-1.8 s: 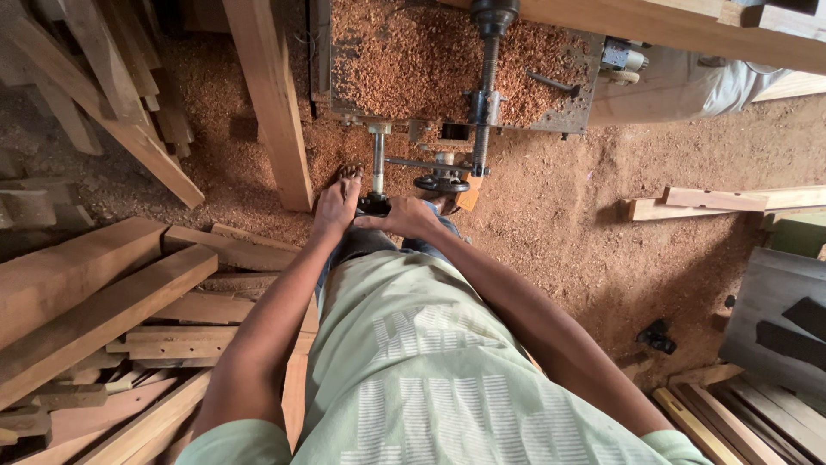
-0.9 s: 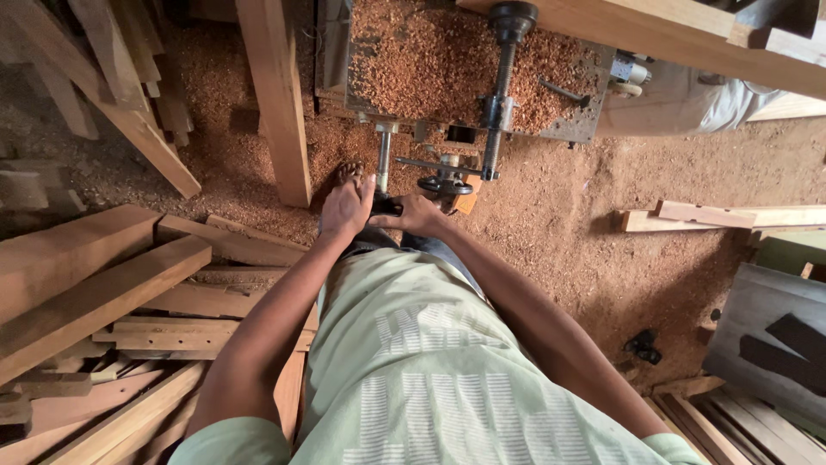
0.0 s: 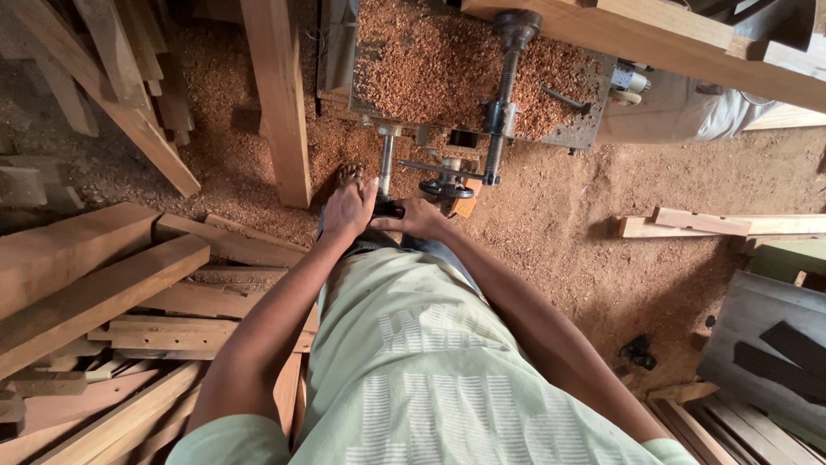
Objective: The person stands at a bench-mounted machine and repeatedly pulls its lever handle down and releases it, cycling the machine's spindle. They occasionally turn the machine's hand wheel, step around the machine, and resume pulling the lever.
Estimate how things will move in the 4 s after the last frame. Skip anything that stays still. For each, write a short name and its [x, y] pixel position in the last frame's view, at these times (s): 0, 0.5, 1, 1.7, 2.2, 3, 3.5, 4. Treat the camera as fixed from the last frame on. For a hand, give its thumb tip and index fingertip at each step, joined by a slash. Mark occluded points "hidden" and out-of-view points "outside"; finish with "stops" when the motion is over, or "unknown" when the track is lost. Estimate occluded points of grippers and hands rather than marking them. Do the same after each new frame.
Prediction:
large black hand wheel: [386, 208] [384, 207] [384, 207] [380, 206] [363, 208] stops
steel clamp screw with sliding bar handle: [496, 149] [496, 149] [496, 149] [496, 149] [478, 149] [463, 135] [466, 128] [467, 120]
left hand: [374, 180]/[363, 195] [373, 181]/[362, 192] [373, 180]/[361, 192] [367, 175]/[360, 187] [366, 119]/[382, 147] [466, 137]/[448, 149] [475, 141]/[456, 140] [477, 134]/[467, 147]
right hand: [370, 229]/[389, 221] [370, 229]/[382, 217] [369, 228]/[379, 214] [379, 219]/[399, 192] [483, 209]/[477, 202] [496, 180]/[499, 178] [501, 176]/[502, 173] [502, 169]/[518, 183]

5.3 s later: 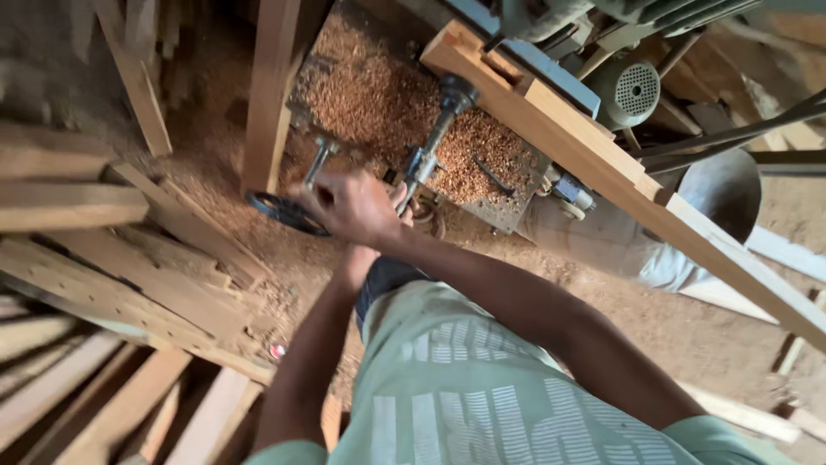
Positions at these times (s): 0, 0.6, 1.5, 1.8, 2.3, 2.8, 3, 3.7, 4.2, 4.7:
steel clamp screw with sliding bar handle: [413, 182] [402, 188] [384, 190] [384, 190] [384, 190] [400, 193] [389, 192] [390, 191] [418, 203] [390, 189]
long notched wooden beam: [643, 207] [643, 207] [643, 207] [656, 205] [664, 207] [684, 211] stops
left hand: [391, 181]/[407, 174] [392, 217]/[407, 215] [385, 203]/[368, 199] [392, 201]/[386, 193] [392, 202]/[394, 198] [331, 217]/[339, 200] [329, 177]/[307, 170] [377, 210]/[368, 211] [368, 204]/[366, 214] [339, 189]/[343, 185]
right hand: [299, 189]/[324, 196] [320, 205]/[332, 206] [764, 290]/[747, 296] [778, 286]/[764, 290] [796, 279]/[790, 284] [820, 282]/[821, 290] [823, 280]/outside [824, 280]/outside outside outside

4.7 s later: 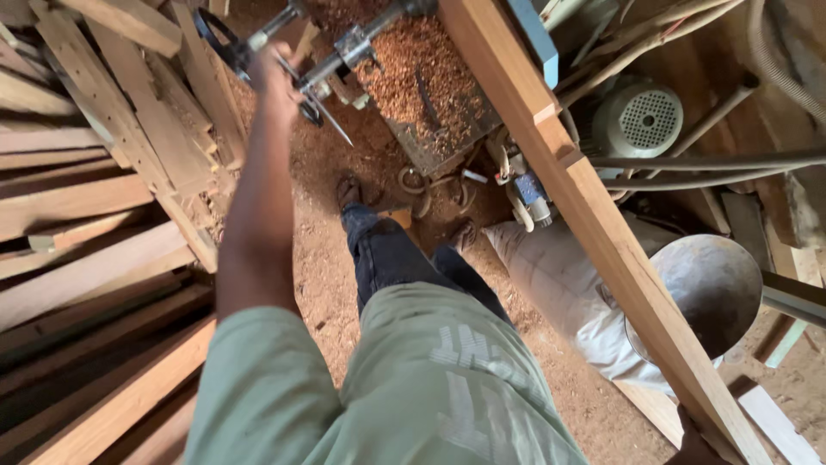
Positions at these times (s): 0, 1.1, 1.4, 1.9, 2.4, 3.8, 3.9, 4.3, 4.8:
steel clamp screw with sliding bar handle: [325, 68] [333, 68] [341, 68] [344, 68] [341, 60] [334, 60] [328, 66] [350, 67] [339, 68]
long notched wooden beam: [574, 187] [588, 183] [604, 207] [623, 207] [626, 200] [636, 184] [644, 192] [647, 185] [656, 194]
left hand: [276, 41]/[285, 43] [286, 26]/[265, 8] [311, 69]/[296, 67] [321, 74]/[318, 80] [341, 90]/[344, 90] [327, 78]/[320, 82] [352, 123]/[341, 128] [315, 85]/[317, 76] [334, 12]/[337, 41]
right hand: [779, 404]/[817, 454] [718, 378]/[718, 320] [698, 331]/[692, 297] [714, 350]/[715, 311] [712, 345]/[715, 320] [714, 340]/[713, 285] [717, 345]/[713, 295] [719, 345]/[718, 313] [718, 342]/[714, 307]

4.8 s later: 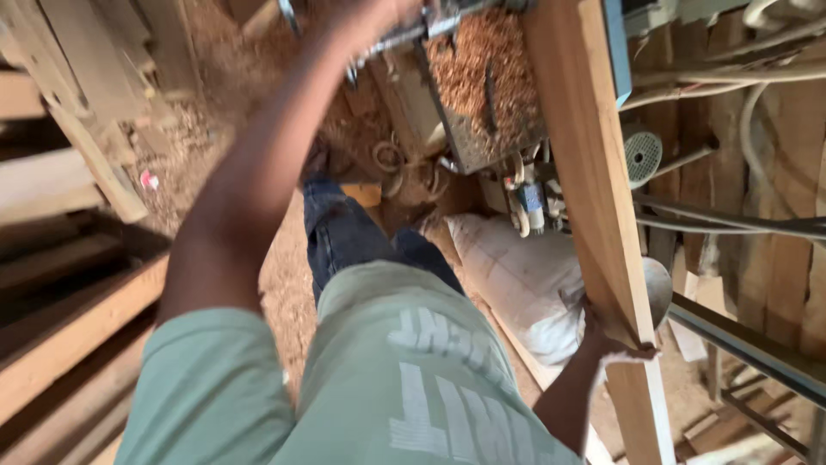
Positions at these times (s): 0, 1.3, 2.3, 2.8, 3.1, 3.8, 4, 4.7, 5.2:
steel clamp screw with sliding bar handle: [404, 36] [402, 36] [407, 41] [407, 41] [422, 34] [418, 83] [414, 86] [413, 39] [402, 9]
long notched wooden beam: [603, 213] [600, 213] [578, 221] [576, 239] [565, 219] stops
left hand: outside/[415, 6] outside [448, 127]/[415, 124] [451, 138]/[411, 133] [437, 55]/[432, 51] [393, 92]/[379, 100] [400, 95]/[380, 95] [365, 57]/[368, 69] [309, 6]/[284, 12]
right hand: [667, 351]/[659, 321] [662, 353]/[652, 332] [669, 353]/[656, 291] [653, 327]/[637, 319] [475, 153]/[467, 163] [390, 114]/[389, 123] [383, 113]/[384, 129] [382, 76]/[405, 73] outside/[307, 29]

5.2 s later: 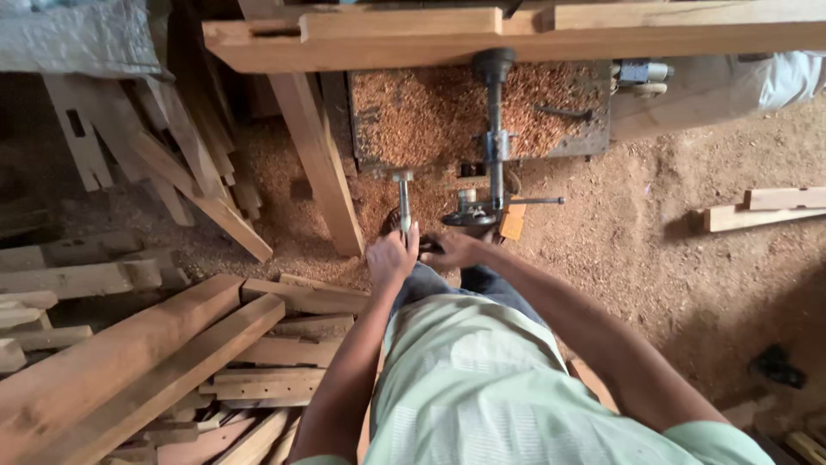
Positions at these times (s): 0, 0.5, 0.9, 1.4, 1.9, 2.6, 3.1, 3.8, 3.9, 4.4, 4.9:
large black hand wheel: [416, 245] [413, 250] [398, 248] [400, 246] [402, 245] [411, 244] [411, 245] [403, 242] [416, 243] [415, 243] [406, 243]
left hand: [415, 226]/[407, 242] [402, 222]/[400, 235] [387, 212]/[391, 233] [388, 211]/[393, 233] [399, 224]/[397, 239] [405, 219]/[399, 237] [405, 222]/[397, 245] [403, 211]/[407, 226] [406, 210]/[409, 221] [411, 210]/[411, 228] [396, 209]/[398, 229]
right hand: [414, 261]/[423, 231] [407, 263]/[424, 261] [385, 262]/[409, 266] [383, 262]/[412, 269] [385, 263]/[409, 264] [399, 258]/[422, 260] [399, 260]/[430, 264] [392, 262]/[417, 264] [397, 262]/[421, 266] [402, 261]/[422, 262] [389, 256]/[411, 260]

